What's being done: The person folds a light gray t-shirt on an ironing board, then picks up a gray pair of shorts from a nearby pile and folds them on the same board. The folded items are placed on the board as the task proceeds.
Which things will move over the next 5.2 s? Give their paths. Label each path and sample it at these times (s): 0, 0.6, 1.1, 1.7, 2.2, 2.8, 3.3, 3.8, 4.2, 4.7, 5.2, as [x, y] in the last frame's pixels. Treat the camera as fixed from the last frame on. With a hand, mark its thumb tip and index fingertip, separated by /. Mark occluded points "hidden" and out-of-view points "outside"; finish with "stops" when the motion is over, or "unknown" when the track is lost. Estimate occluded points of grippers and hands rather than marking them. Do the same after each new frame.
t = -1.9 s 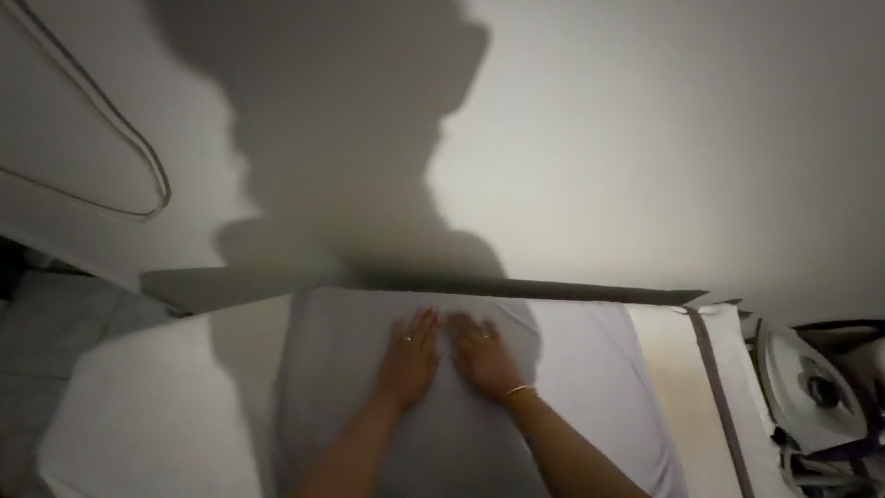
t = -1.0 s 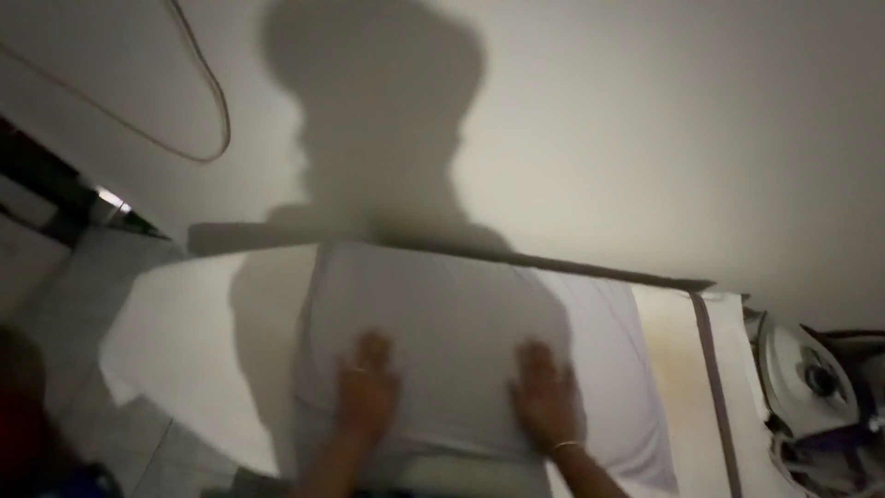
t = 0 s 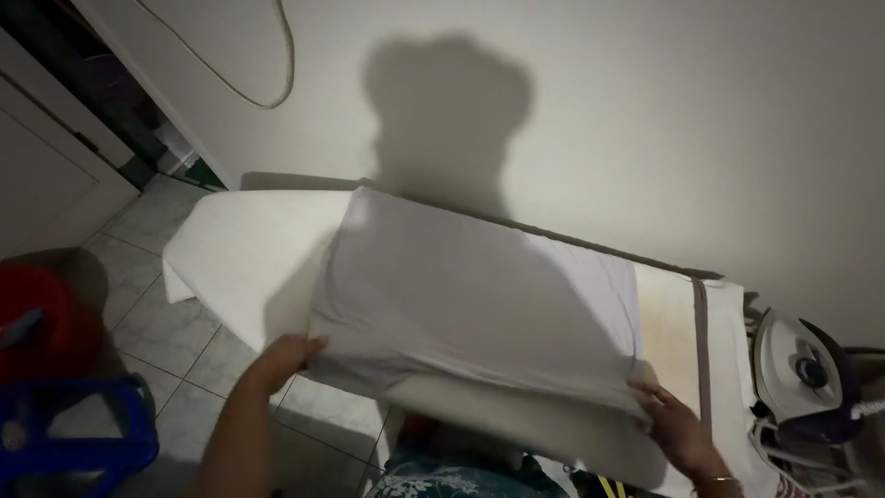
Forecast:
light gray printed t-shirt: [477, 304] [507, 279] [493, 266] [500, 264] [503, 260] [480, 288] [482, 294] [500, 324] [517, 337] [508, 324] [499, 322]
left hand: [324, 337]/[325, 351] [377, 223]/[375, 217] [346, 267]/[328, 262] [347, 269]/[332, 251] [341, 276]/[325, 264] [311, 319]/[295, 306] [329, 283]/[322, 276] [421, 340]/[423, 309] [375, 301]/[362, 274] [404, 321]/[427, 338] [378, 304]/[352, 309]
right hand: [642, 395]/[639, 381] [646, 311]/[656, 293] [631, 320]/[664, 333] [654, 314]/[652, 319] [662, 326]/[659, 328] [632, 401]/[642, 396] [633, 355]/[642, 345] [591, 338]/[607, 316] [451, 331]/[450, 310] [449, 326]/[447, 302] [436, 390]/[410, 381]

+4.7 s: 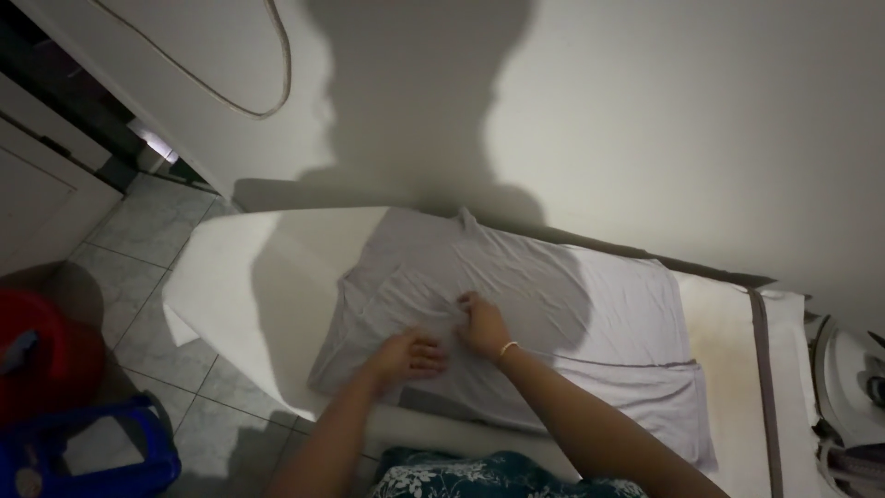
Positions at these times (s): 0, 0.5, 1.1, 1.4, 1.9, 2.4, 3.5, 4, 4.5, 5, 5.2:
light gray printed t-shirt: [519, 325] [509, 324] [508, 327] [510, 326] [502, 325] [508, 309] [519, 323] [511, 326] [522, 301] [514, 328] [507, 326]
left hand: [413, 323]/[436, 340] [386, 306]/[360, 311] [421, 317]/[409, 314] [389, 311]/[381, 319] [377, 336]/[371, 324] [381, 306]/[387, 285] [412, 212]/[388, 201] [413, 202]/[405, 205] [414, 177]/[410, 170] [381, 298]/[381, 280] [377, 294]/[382, 285]
right hand: [458, 327]/[456, 303] [445, 394]/[419, 385] [443, 387]/[418, 377] [445, 386]/[421, 374] [450, 388]/[426, 363] [631, 373]/[643, 343] [645, 272]/[667, 259] [635, 250]/[647, 252] [671, 260]/[675, 253] [651, 374]/[640, 361] [649, 367]/[645, 359]

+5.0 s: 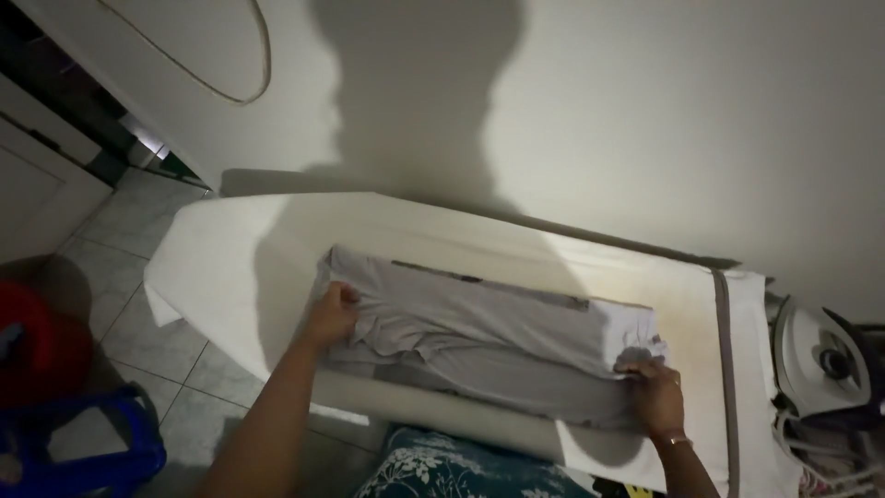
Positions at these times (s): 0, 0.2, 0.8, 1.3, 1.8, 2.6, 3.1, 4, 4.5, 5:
left hand: [351, 312]/[351, 293] [347, 309]/[352, 298] [362, 330]/[349, 308] [335, 328]/[339, 319] [327, 318]/[334, 316] [318, 322]/[333, 320] [309, 324]/[327, 320] [355, 283]/[346, 267] [372, 293]/[368, 270] [453, 319]/[456, 294]
right hand: [633, 382]/[622, 369] [632, 375]/[628, 366] [526, 357]/[519, 340] [396, 353]/[395, 313] [403, 348]/[407, 319] [412, 344]/[408, 339] [418, 345]/[419, 330] [431, 305]/[438, 278] [453, 338]/[457, 304] [648, 377]/[665, 370]

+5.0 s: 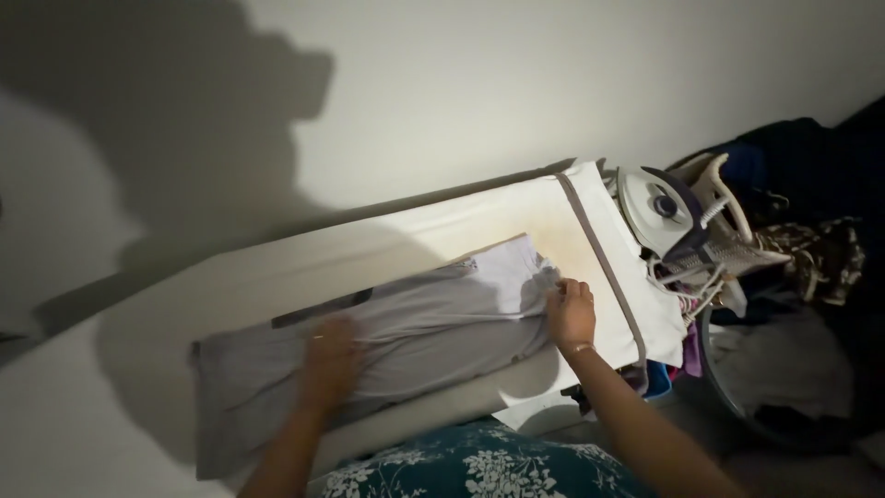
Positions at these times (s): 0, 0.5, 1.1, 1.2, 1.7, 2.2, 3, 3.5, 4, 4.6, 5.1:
light gray printed t-shirt: [387, 353] [389, 349] [394, 367] [394, 370] [394, 367] [375, 359] [363, 358] [356, 376] [360, 353] [329, 354] [323, 358]
left hand: [355, 348]/[345, 322] [360, 344]/[357, 335] [425, 349]/[413, 314] [438, 362]/[419, 319] [448, 342]/[426, 306] [440, 334]/[418, 293] [231, 340]/[261, 322] [235, 365]/[292, 348] [287, 353]/[292, 339] [360, 356]/[351, 319] [250, 404]/[206, 385]
right hand: [547, 297]/[557, 284] [536, 285]/[550, 282] [475, 312]/[466, 294] [456, 334]/[442, 306] [474, 316]/[475, 281] [537, 274]/[561, 254] [488, 280]/[479, 264] [303, 355]/[315, 294] [416, 325]/[411, 298] [379, 347]/[372, 311] [375, 353]/[384, 304]

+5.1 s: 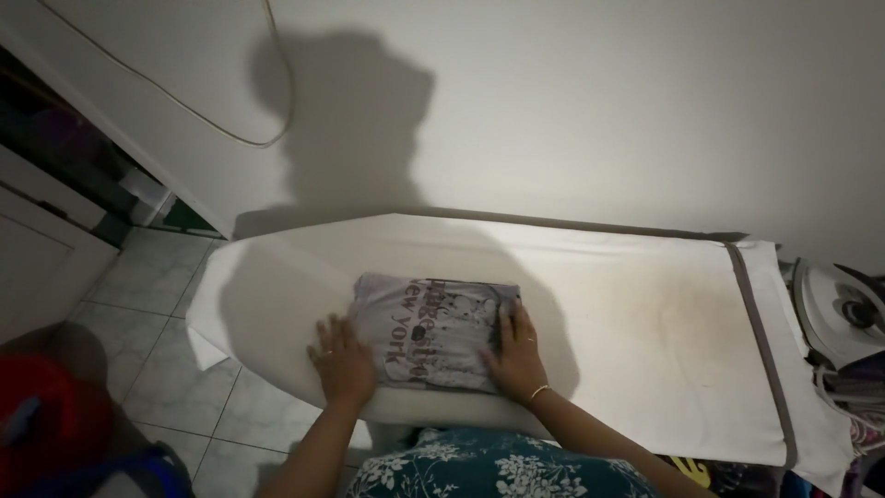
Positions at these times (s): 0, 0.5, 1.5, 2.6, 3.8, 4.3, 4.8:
light gray printed t-shirt: [437, 332] [441, 330] [539, 316] [520, 328] [520, 322] [517, 323] [531, 327]
left hand: [370, 345]/[346, 315] [479, 279]/[486, 285] [495, 338]/[483, 299] [492, 336]/[455, 286] [483, 366]/[454, 285] [489, 347]/[455, 283] [469, 308]/[450, 279]
right hand: [481, 347]/[503, 307] [486, 315]/[491, 284] [504, 336]/[506, 301] [529, 286]/[544, 255] [540, 293]/[557, 263] [554, 286]/[563, 256] [563, 366]/[568, 329]

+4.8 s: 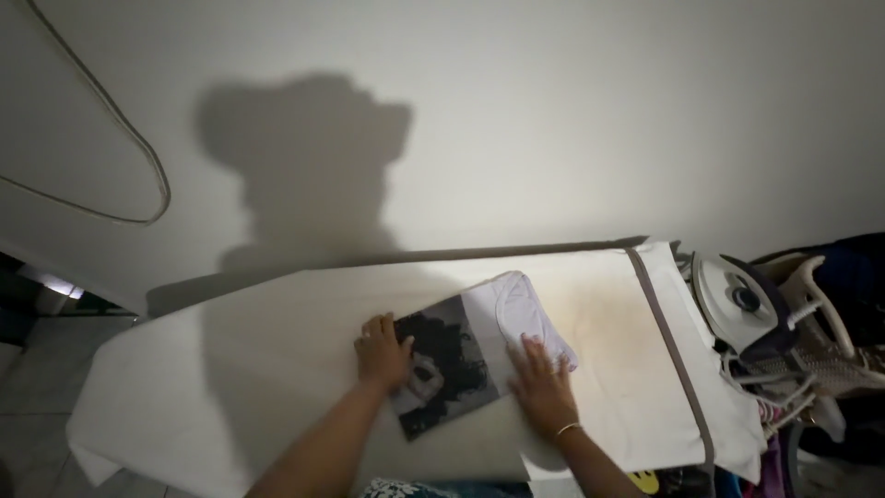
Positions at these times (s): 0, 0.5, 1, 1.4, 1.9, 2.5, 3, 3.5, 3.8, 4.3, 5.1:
light gray printed t-shirt: [473, 349] [477, 351] [429, 376] [210, 438] [79, 357] [167, 380] [154, 374] [147, 393] [173, 392] hidden hidden
left hand: [412, 340]/[388, 316] [419, 340]/[422, 340] [362, 356]/[377, 351] [96, 448]/[112, 438] outside [99, 437]/[120, 436] [88, 439]/[60, 455] [209, 409]/[168, 387] [262, 380]/[228, 357] [462, 353]/[443, 311] outside
right hand: [509, 381]/[508, 344] [485, 419]/[462, 434] [456, 402]/[446, 396] [284, 402]/[266, 412] [159, 327]/[150, 331] [192, 417]/[223, 362] [173, 437]/[211, 375] [220, 380]/[217, 344] [288, 355]/[292, 314] [535, 374]/[566, 339] outside

